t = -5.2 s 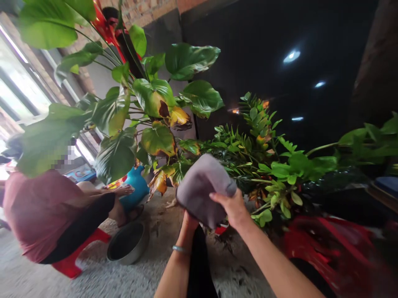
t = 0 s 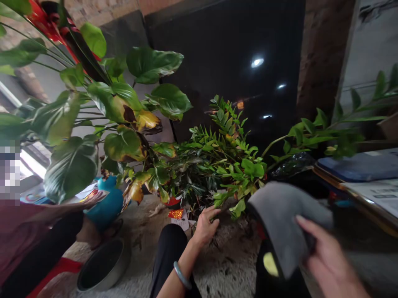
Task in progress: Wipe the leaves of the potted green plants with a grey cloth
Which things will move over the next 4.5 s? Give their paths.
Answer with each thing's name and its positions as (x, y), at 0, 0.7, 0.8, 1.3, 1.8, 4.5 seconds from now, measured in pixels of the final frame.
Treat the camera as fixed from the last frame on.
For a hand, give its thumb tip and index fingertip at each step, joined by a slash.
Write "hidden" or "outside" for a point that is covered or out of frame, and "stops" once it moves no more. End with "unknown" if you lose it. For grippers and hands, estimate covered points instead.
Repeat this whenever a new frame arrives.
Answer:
grey cloth: (295, 191) (302, 188) (285, 187) (294, 202) (304, 196) (191, 189)
left hand: (216, 222)/(222, 211) (219, 226)/(226, 214) (219, 226)/(226, 213) (220, 225)/(226, 212) (218, 225)/(226, 213) (172, 198)/(182, 196)

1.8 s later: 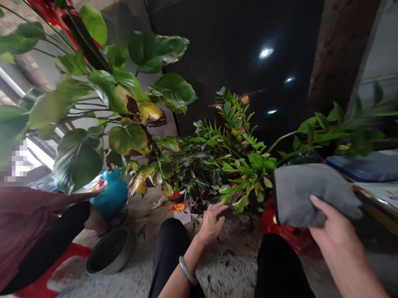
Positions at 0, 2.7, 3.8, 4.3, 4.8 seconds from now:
grey cloth: (313, 195) (195, 184) (196, 194) (195, 187) (202, 186)
left hand: (221, 220)/(229, 208) (175, 192)/(185, 190) (179, 190)/(184, 186) (179, 192)/(188, 188) (180, 190)/(189, 191)
right hand: (305, 198)/(316, 190) (194, 190)/(200, 185) (195, 195)/(198, 194) (195, 191)/(200, 188) (201, 190)/(207, 187)

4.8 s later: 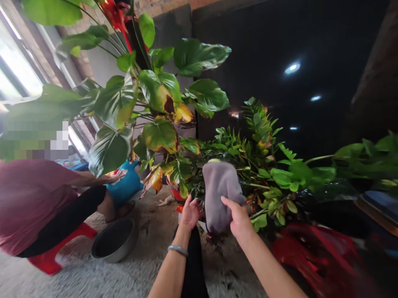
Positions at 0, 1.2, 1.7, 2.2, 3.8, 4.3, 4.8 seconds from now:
grey cloth: (221, 195) (214, 229) (213, 224) (215, 219) hidden (264, 278) (258, 251)
left hand: (193, 193)/(202, 195) (192, 193)/(203, 193) (192, 193)/(202, 193) (191, 194)/(203, 195) (231, 226)/(231, 216) (231, 231)/(235, 228) (231, 232)/(238, 234)
right hand: (220, 198)/(225, 196) (214, 222)/(221, 219) (210, 219)/(215, 215) (215, 217)/(219, 213) unknown

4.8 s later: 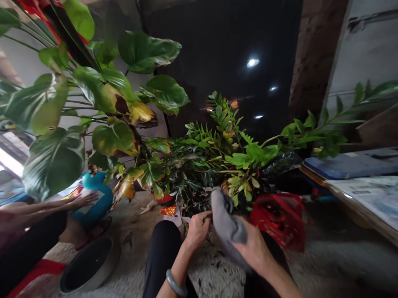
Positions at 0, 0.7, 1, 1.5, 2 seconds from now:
grey cloth: (229, 228) (222, 262) (239, 246) (213, 225) (199, 192)
left hand: (209, 220)/(216, 220) (209, 221)/(213, 219) (198, 214)/(199, 211) (202, 215)/(202, 205) (179, 195)/(179, 190)
right hand: (235, 233)/(235, 218) (227, 260)/(225, 242) (247, 239)/(245, 235) (212, 228)/(213, 215) (195, 194)/(201, 188)

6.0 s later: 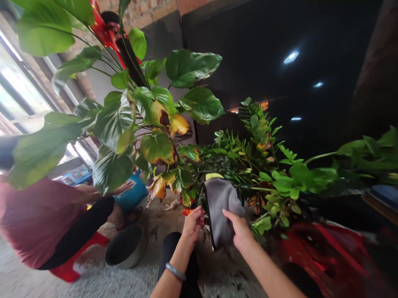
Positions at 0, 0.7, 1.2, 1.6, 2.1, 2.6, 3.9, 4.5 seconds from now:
grey cloth: (223, 209) (237, 236) (225, 210) (239, 211) (264, 242) (258, 240) (223, 181) (213, 205)
left hand: (204, 210)/(202, 207) (236, 242)/(229, 219) (224, 216)/(216, 192) (235, 215)/(225, 190) (258, 235)/(251, 212) (252, 224)/(247, 211) (225, 189)/(215, 181) (214, 208)/(207, 196)

